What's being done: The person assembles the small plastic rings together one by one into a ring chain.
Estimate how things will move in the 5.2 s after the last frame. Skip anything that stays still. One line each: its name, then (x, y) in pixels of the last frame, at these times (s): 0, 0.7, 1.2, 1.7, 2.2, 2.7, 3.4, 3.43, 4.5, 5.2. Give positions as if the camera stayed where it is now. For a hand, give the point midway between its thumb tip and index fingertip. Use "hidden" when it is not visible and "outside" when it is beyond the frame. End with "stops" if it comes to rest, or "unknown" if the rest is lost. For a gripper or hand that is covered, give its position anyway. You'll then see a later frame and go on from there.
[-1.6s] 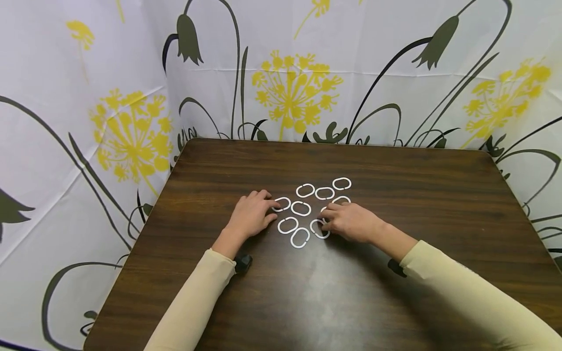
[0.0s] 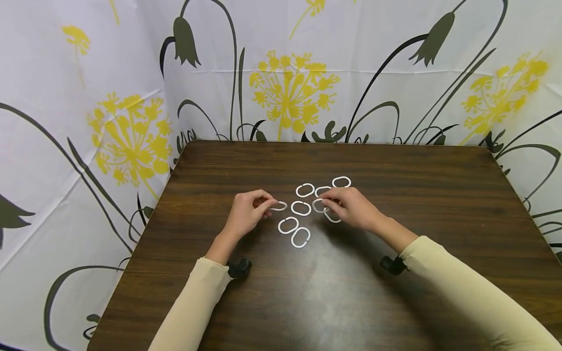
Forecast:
white plastic ring: (278, 206) (302, 204) (303, 205) (304, 206) (302, 205) (301, 203) (292, 201) stops
white plastic ring: (321, 206) (307, 196) (306, 199) (306, 200) (306, 197) (306, 194) (298, 187) (299, 187) (296, 191) (297, 191)
left hand: (265, 202) (282, 198) (285, 200) (285, 200) (282, 201) (281, 203) (280, 194) stops
right hand: (308, 202) (298, 189) (295, 194) (295, 193) (298, 189) (298, 186) (295, 185) (295, 185) (288, 236) (291, 234)

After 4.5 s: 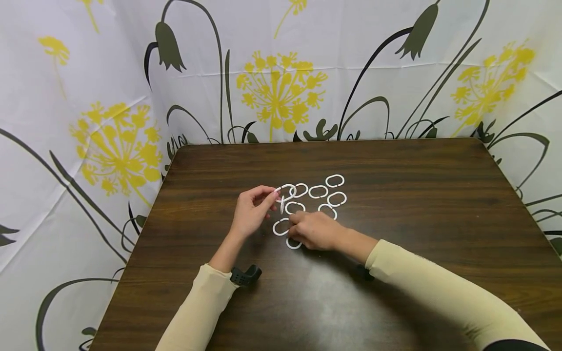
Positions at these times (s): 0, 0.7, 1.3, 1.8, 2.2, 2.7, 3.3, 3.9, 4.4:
white plastic ring: (295, 240) (295, 241) (297, 243) (299, 241) (297, 222) (295, 189) (295, 189) (294, 189) (294, 182)
right hand: (282, 237) (285, 235) (286, 235) (286, 233) (283, 216) (286, 183) (286, 184) (283, 185) (288, 180)

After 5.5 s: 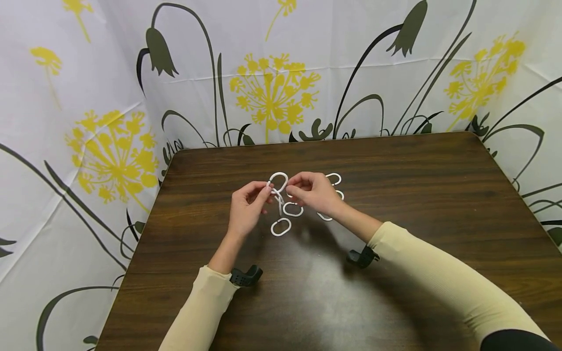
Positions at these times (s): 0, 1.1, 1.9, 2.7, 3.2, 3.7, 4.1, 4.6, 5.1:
white plastic ring: (278, 182) (277, 186) (274, 186) (277, 188) (280, 189) (283, 191) (284, 192) (284, 195) (277, 195)
white plastic ring: (281, 227) (288, 231) (287, 224) (282, 193) (280, 181) (281, 183) (282, 184) (283, 186) (284, 180)
right hand: (276, 190) (283, 235) (278, 228) (275, 190) (273, 178) (272, 180) (274, 179) (272, 182) (278, 178)

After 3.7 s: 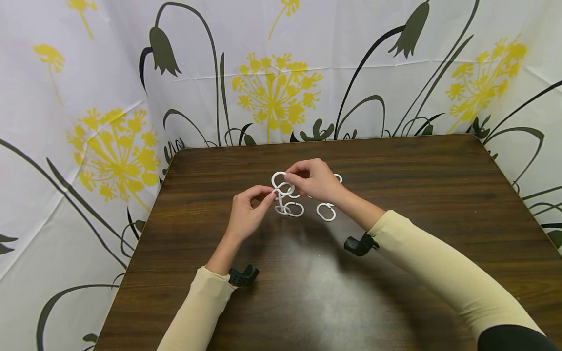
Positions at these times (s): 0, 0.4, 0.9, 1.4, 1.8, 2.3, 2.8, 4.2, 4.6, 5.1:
white plastic ring: (283, 210) (282, 211) (285, 214) (279, 213) (281, 216) (279, 222) stops
white plastic ring: (280, 201) (281, 202) (282, 205) (276, 206) (279, 205) (281, 212) stops
white plastic ring: (284, 190) (286, 191) (285, 194) (279, 195) (280, 195) (277, 202) stops
white plastic ring: (294, 209) (294, 209) (294, 209) (294, 209) (294, 209) (294, 209) (293, 208) (297, 191) (295, 173) (281, 180)
right hand: (274, 179) (275, 179) (274, 181) (279, 177) (274, 181) (273, 188) (284, 212) (286, 200) (285, 171) (272, 175)

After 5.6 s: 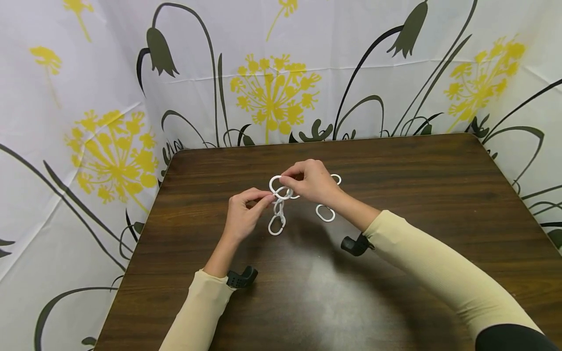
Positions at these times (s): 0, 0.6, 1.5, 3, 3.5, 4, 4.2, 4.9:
white plastic ring: (283, 194) (282, 194) (279, 196) (270, 200) stops
white plastic ring: (326, 213) (326, 213) (326, 213) (320, 211) (316, 213) (301, 184) (295, 176) (281, 174)
right hand: (270, 180) (269, 181) (272, 178) (310, 217) (309, 218) (291, 186) (286, 176) (273, 173)

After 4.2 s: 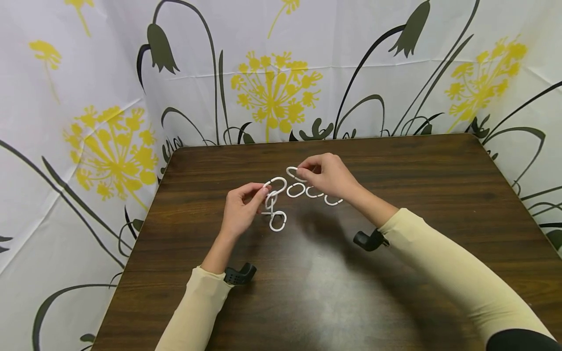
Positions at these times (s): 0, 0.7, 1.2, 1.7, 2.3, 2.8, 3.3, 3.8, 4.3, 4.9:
white plastic ring: (296, 174) (282, 172) (279, 179) (281, 179) (283, 176) (281, 170) (278, 173) (276, 176) stops
right hand: (287, 174) (274, 171) (274, 178) (275, 178) (274, 174) (276, 173) (273, 176) (274, 181) (287, 196) (288, 200)

